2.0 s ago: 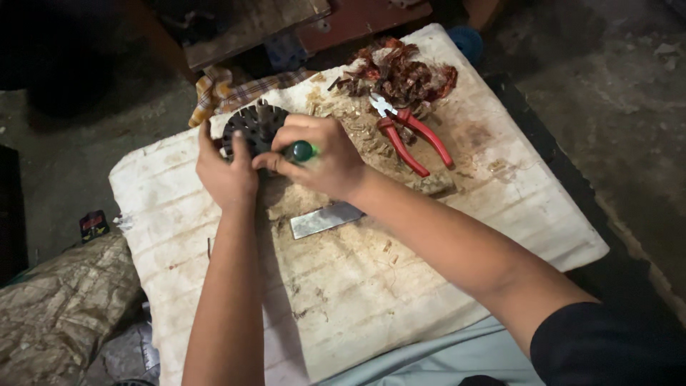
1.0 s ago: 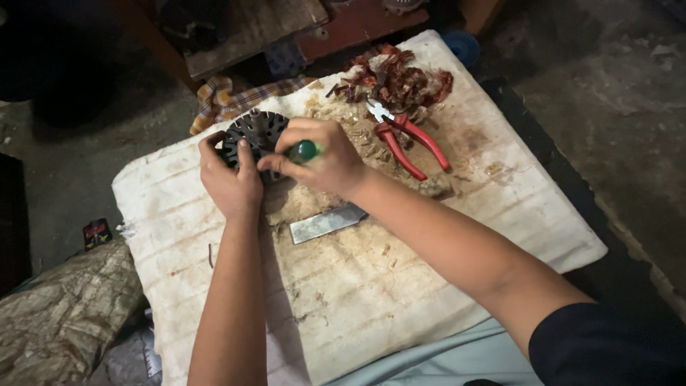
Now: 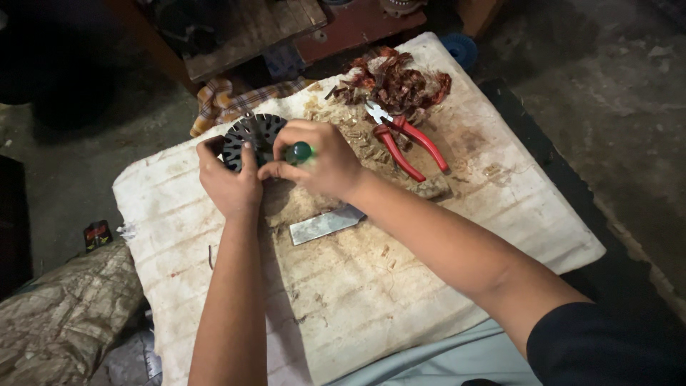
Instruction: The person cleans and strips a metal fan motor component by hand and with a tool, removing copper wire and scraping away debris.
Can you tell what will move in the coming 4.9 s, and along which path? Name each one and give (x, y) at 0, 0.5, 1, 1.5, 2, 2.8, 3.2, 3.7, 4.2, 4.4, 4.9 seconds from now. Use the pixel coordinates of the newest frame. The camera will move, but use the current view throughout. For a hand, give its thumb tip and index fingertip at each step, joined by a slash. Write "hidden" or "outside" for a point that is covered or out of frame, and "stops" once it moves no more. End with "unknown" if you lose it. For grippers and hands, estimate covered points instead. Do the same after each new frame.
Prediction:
round slotted metal fan stator: (256, 145) (259, 147) (261, 148) (257, 149) (260, 150) (264, 152) (262, 152) (265, 151) (270, 151) (269, 154) (261, 145)
green-handled screwdriver: (297, 154) (288, 124) (290, 129) (277, 146) (288, 132) (315, 110) (313, 125) (305, 140) (304, 133) stops
left hand: (246, 143)/(221, 140) (236, 142)/(222, 134) (223, 142)/(223, 140) (219, 142)/(219, 146) (219, 144)/(216, 149) (218, 143)/(218, 145) (213, 142)/(219, 158) (248, 143)/(237, 130) (257, 134)/(249, 124) (263, 138)/(253, 128) (265, 146)/(255, 142)
right hand: (259, 174)/(282, 159) (271, 140)/(277, 133) (273, 143)/(279, 130) (269, 161)/(268, 146) (273, 140)/(274, 132) (292, 116)/(299, 109) (290, 124)/(298, 118) (311, 152)/(306, 124) (284, 139)/(282, 120) (275, 147)/(274, 128) (265, 143)/(271, 135)

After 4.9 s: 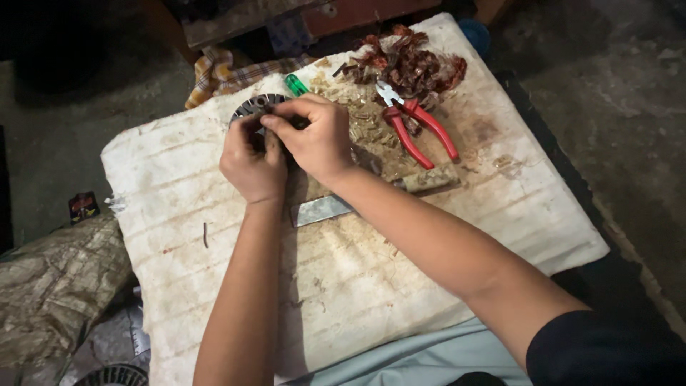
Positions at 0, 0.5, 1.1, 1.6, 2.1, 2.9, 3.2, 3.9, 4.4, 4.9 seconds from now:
round slotted metal fan stator: (266, 122) (268, 122) (274, 129) (279, 130) (277, 128) (269, 126) stops
red-handled pliers: (412, 119) (412, 119) (406, 127) (370, 99) (315, 155) (304, 133) (304, 153) (300, 137) (289, 144) (295, 145)
left hand: (270, 123)/(259, 119) (271, 125)/(260, 120) (276, 122)/(257, 113) (274, 125)/(264, 106) (265, 113)/(252, 94) (257, 127)/(245, 104) (254, 131)/(247, 103) (263, 130)/(251, 111) stops
right hand: (270, 120)/(278, 112) (271, 122)/(281, 115) (393, 143)/(400, 102) (365, 53)/(358, 61) (317, 132)/(316, 124) (336, 144)/(309, 140) (338, 163)/(294, 163) (328, 155)/(291, 150) (314, 174)/(297, 160) (312, 167)/(286, 157)

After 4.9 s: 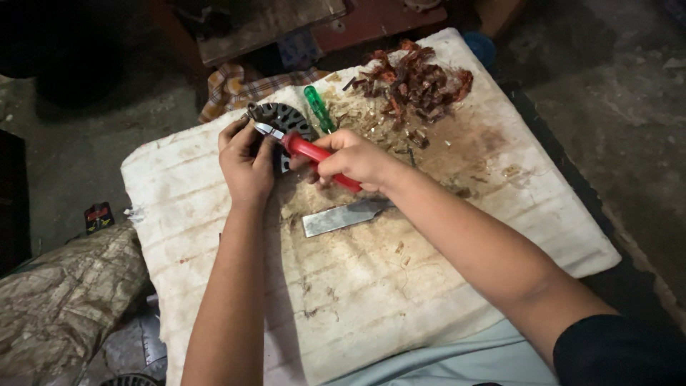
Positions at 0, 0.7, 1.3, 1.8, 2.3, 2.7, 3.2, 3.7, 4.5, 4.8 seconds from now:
right hand: (321, 173)/(296, 163) (318, 176)/(302, 167) (322, 174)/(301, 172) (322, 171)/(304, 165) (333, 172)/(302, 160) (330, 164)/(304, 157) (325, 186)/(309, 162) (323, 183)/(311, 163) (322, 167)/(311, 154) (319, 178)/(311, 165)

